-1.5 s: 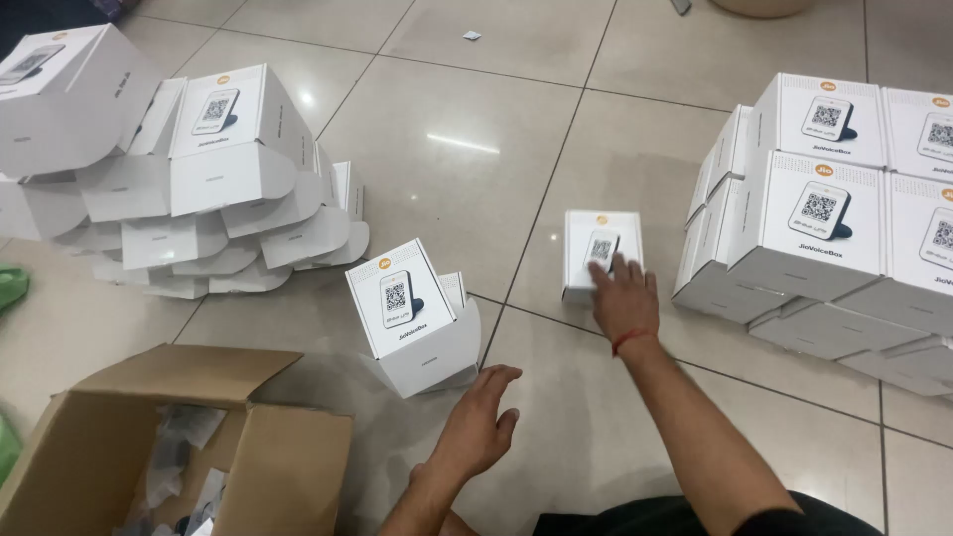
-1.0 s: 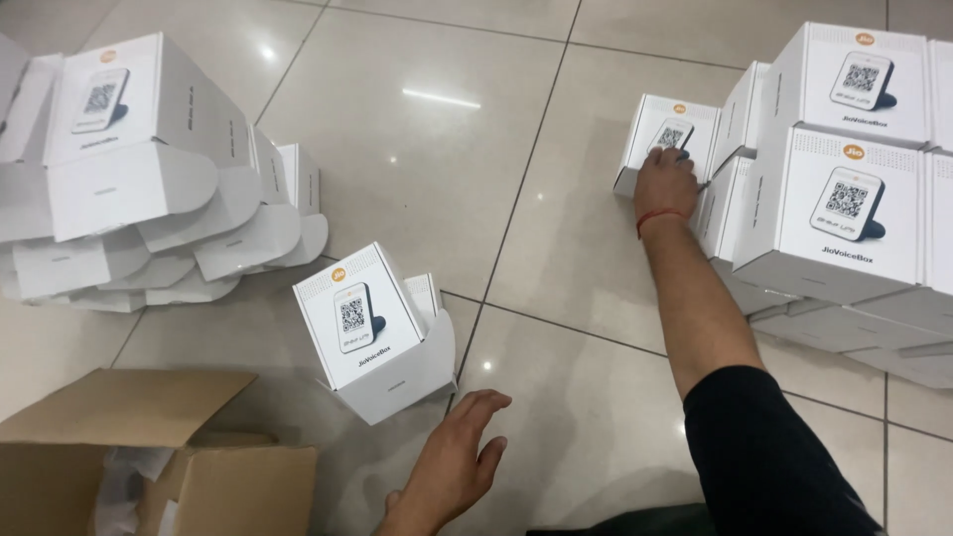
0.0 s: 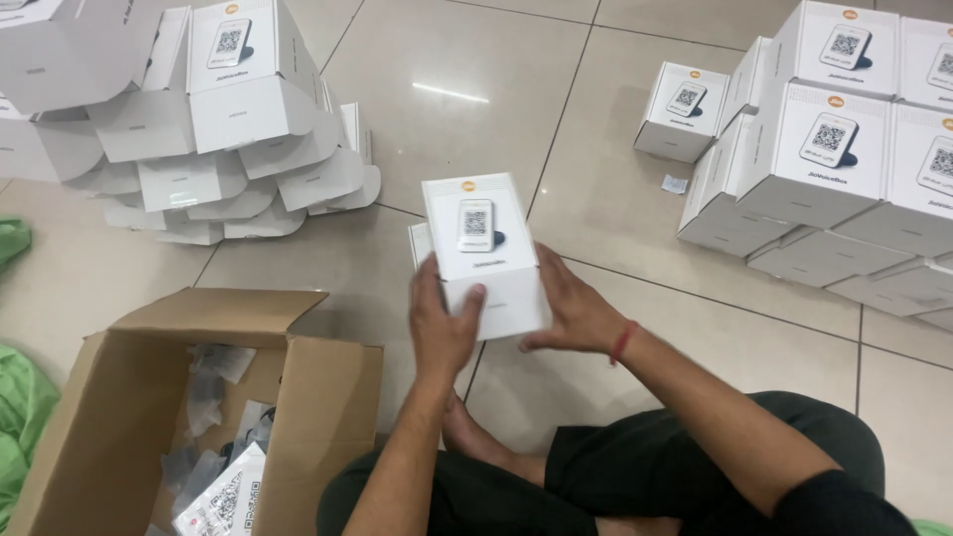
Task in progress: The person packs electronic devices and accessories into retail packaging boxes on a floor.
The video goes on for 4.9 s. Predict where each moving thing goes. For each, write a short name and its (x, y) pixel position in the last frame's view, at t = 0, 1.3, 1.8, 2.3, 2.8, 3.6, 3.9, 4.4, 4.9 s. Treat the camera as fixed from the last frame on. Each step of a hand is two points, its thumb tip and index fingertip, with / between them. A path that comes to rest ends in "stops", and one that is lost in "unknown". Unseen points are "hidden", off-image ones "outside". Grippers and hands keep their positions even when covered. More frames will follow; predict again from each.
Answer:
white JioVoiceBox retail box: (482, 253) (539, 298) (557, 293) (555, 303) (562, 302) (557, 305) (557, 304) (565, 295) (554, 304)
left hand: (478, 287)/(438, 253) (522, 331)/(505, 305) (533, 340)/(512, 292) (531, 348)/(511, 283) (543, 349)/(523, 299) (538, 351)/(538, 309) (541, 352)/(524, 294) (485, 291)/(475, 272) (202, 417)/(181, 412)
right hand: (521, 350)/(527, 242) (592, 343)/(593, 267) (596, 338)/(578, 274) (574, 301)/(583, 270) (581, 262)/(587, 263) (573, 268)/(579, 262) (571, 271)/(588, 247) (563, 297)/(567, 287) (238, 409)/(227, 392)

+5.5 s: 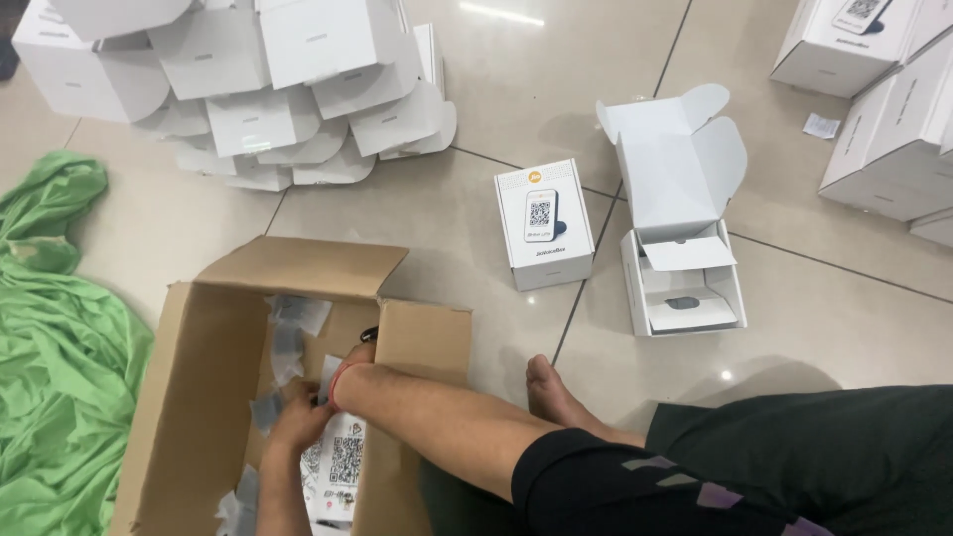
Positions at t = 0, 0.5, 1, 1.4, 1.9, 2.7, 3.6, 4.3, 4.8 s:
coiled black cable: hidden hidden hidden (402, 365) (791, 239) (696, 259) (690, 276) hidden hidden
plastic-wrapped power adapter: hidden hidden hidden (307, 424) (675, 266) (689, 271) (689, 271) hidden hidden
left hand: (338, 401)/(312, 385) (341, 423)/(316, 393) (328, 433)/(311, 410) (319, 435)/(294, 419) (680, 284)/(644, 251) (670, 302)/(653, 260) (667, 324)/(658, 250) (666, 338)/(671, 269) (670, 332)/(667, 318)
right hand: (314, 360)/(307, 351) (314, 374)/(310, 366) (325, 377)/(323, 369) (452, 363)/(443, 352) (818, 251)/(808, 235) (722, 269)/(715, 263) (705, 281)/(701, 225) (709, 300)/(693, 274) (708, 321)/(708, 308)

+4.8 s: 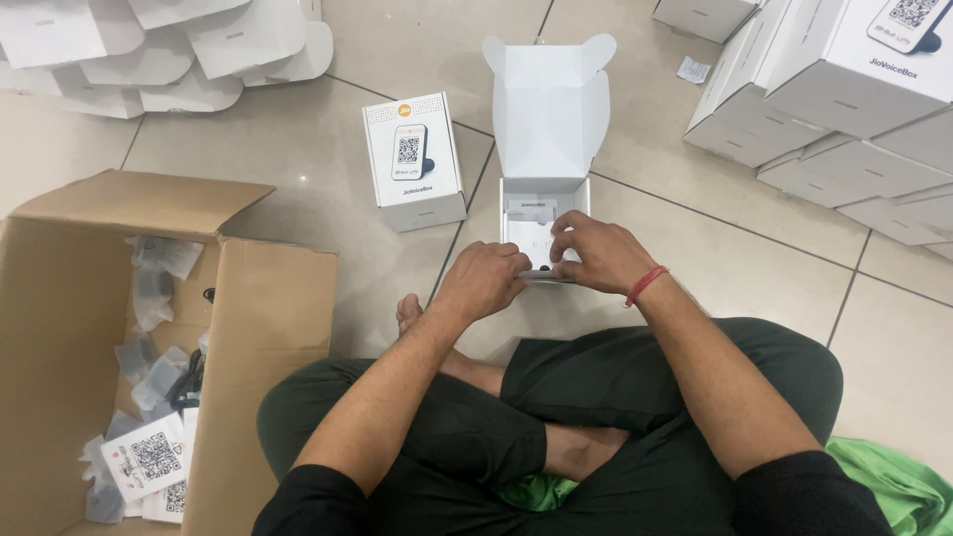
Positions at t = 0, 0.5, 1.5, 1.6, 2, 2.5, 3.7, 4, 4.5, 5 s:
white QR code card: (150, 456) (150, 456) (150, 456) (150, 456) (150, 456) (150, 456) (126, 461) (239, 240) (573, 208) (554, 207)
left hand: (523, 285)/(522, 271) (526, 283)/(524, 284) (527, 279)/(520, 275) (527, 278)/(516, 278) (526, 282)/(521, 279) (465, 255)/(476, 238) (95, 437)/(109, 402) (186, 263)/(150, 230) (516, 234)/(510, 187) (514, 257)/(514, 206)
right hand: (557, 275)/(560, 263) (565, 241)/(567, 221) (560, 225)/(565, 192) (557, 227)/(561, 214) (549, 250)/(547, 229) (519, 243)/(521, 218) (628, 190)/(634, 174) (611, 198)/(615, 182) (578, 208)/(581, 190) (558, 222)/(566, 178)

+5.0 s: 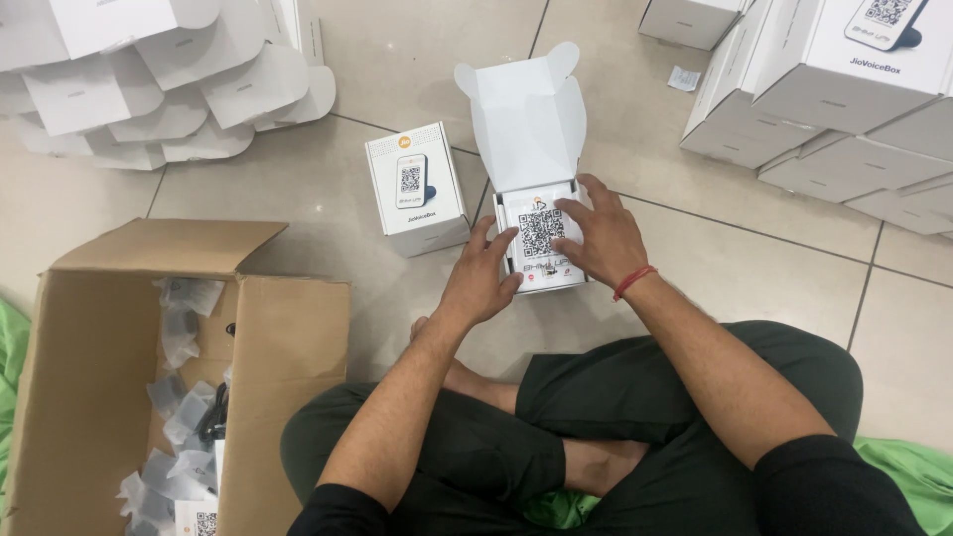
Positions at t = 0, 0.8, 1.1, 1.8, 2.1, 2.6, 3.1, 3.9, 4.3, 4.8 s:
white JioVoiceBox retail box: (539, 232) (534, 240) (532, 251) (548, 254) (548, 254) (543, 259) (534, 273) (520, 223) stops
white QR code card: (542, 235) (528, 274) (528, 274) hidden hidden hidden hidden hidden hidden hidden
left hand: (516, 279)/(512, 230) (497, 269)/(471, 207) (499, 268)/(474, 196) (506, 280)/(491, 208) (485, 261)/(492, 212) (476, 236)/(488, 212) (492, 249)/(468, 214) (509, 272)/(483, 217) (504, 271)/(486, 237) (505, 270)/(484, 232)
right hand: (557, 243)/(562, 200) (567, 236)/(589, 162) (574, 272)/(562, 196) (567, 225)/(555, 197) (565, 230)/(556, 196) (560, 234)/(548, 198) (569, 238)/(561, 208) (547, 269)/(573, 218) (542, 263)/(559, 224) (538, 262)/(553, 225)

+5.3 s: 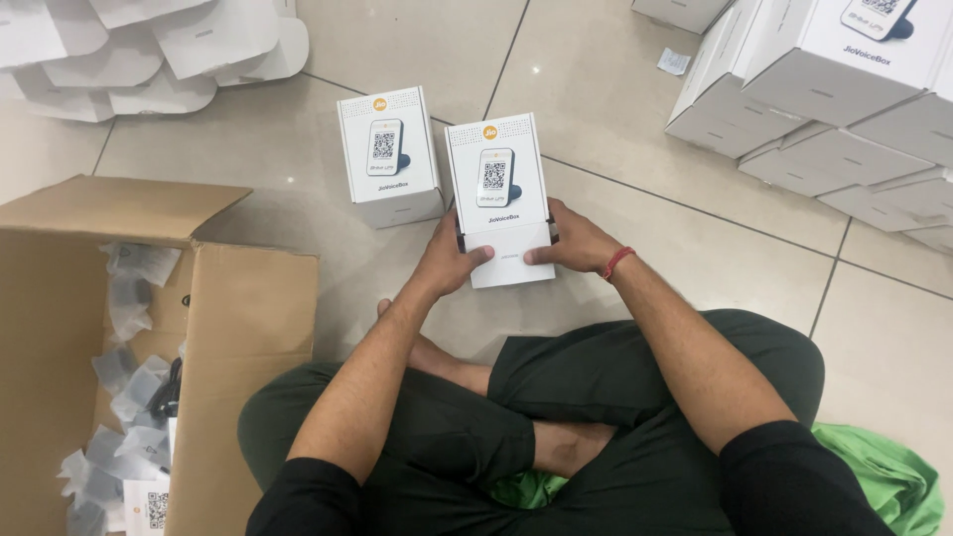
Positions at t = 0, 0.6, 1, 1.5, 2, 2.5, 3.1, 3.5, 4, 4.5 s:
white JioVoiceBox retail box: (500, 199) (505, 197) (511, 199) (514, 191) (522, 190) (526, 172) (642, 64) (664, 40) (678, 39) (678, 39)
white JioVoiceBox retail box: (389, 156) (389, 156) (389, 156) (389, 156) (389, 156) (389, 156) (389, 156) (389, 156) (389, 156) (454, 155)
left hand: (491, 252)/(463, 209) (487, 254)/(458, 201) (487, 254)/(462, 199) (488, 259)/(466, 208) (484, 201)/(465, 196) (487, 252)/(498, 206) (445, 212)/(438, 168) (353, 178)/(333, 142) (330, 176)/(301, 150) (461, 189)/(408, 171)
right hand: (524, 252)/(544, 202) (537, 270)/(545, 219) (538, 271)/(550, 207) (543, 259)/(547, 200) (548, 202)/(556, 155) (548, 239)/(546, 200) (595, 129)/(618, 79) (623, 96)/(641, 57) (579, 118)/(623, 58) (488, 260)/(522, 149)

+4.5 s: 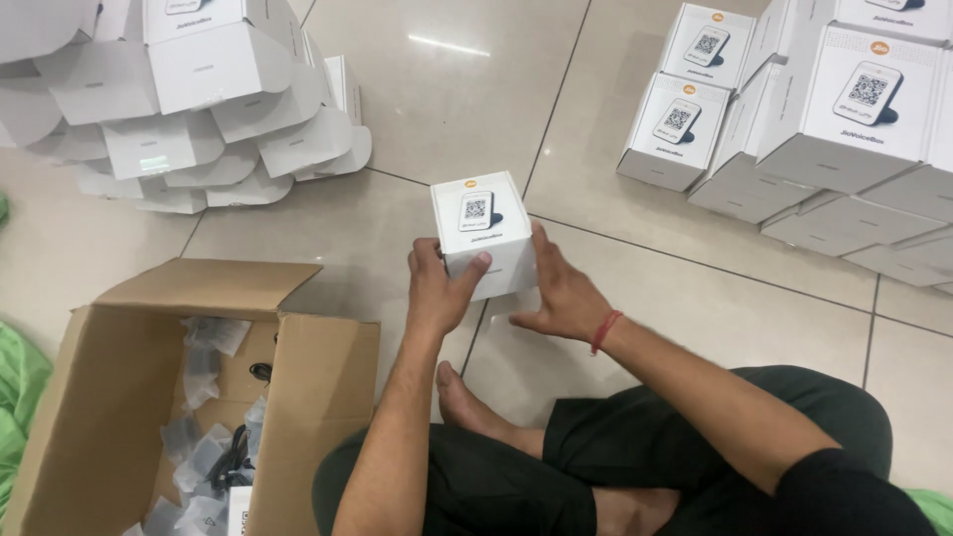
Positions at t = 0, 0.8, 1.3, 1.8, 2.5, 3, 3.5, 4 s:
white JioVoiceBox retail box: (482, 232) (554, 261) (559, 272) (552, 280) (546, 251) (538, 254) (541, 262) (547, 263)
left hand: (486, 258)/(439, 244) (535, 332)/(488, 239) (530, 322)/(484, 237) (511, 297)/(500, 263) (512, 302)/(503, 258) (522, 313)/(492, 247) (517, 313)/(493, 241) (514, 315)/(490, 241)
right hand: (513, 320)/(539, 222) (588, 267)/(570, 245) (608, 249)/(590, 235) (603, 217)/(597, 218) (580, 268)/(591, 235) (572, 281)/(574, 239) (583, 273)/(575, 244) (587, 284)/(577, 232)

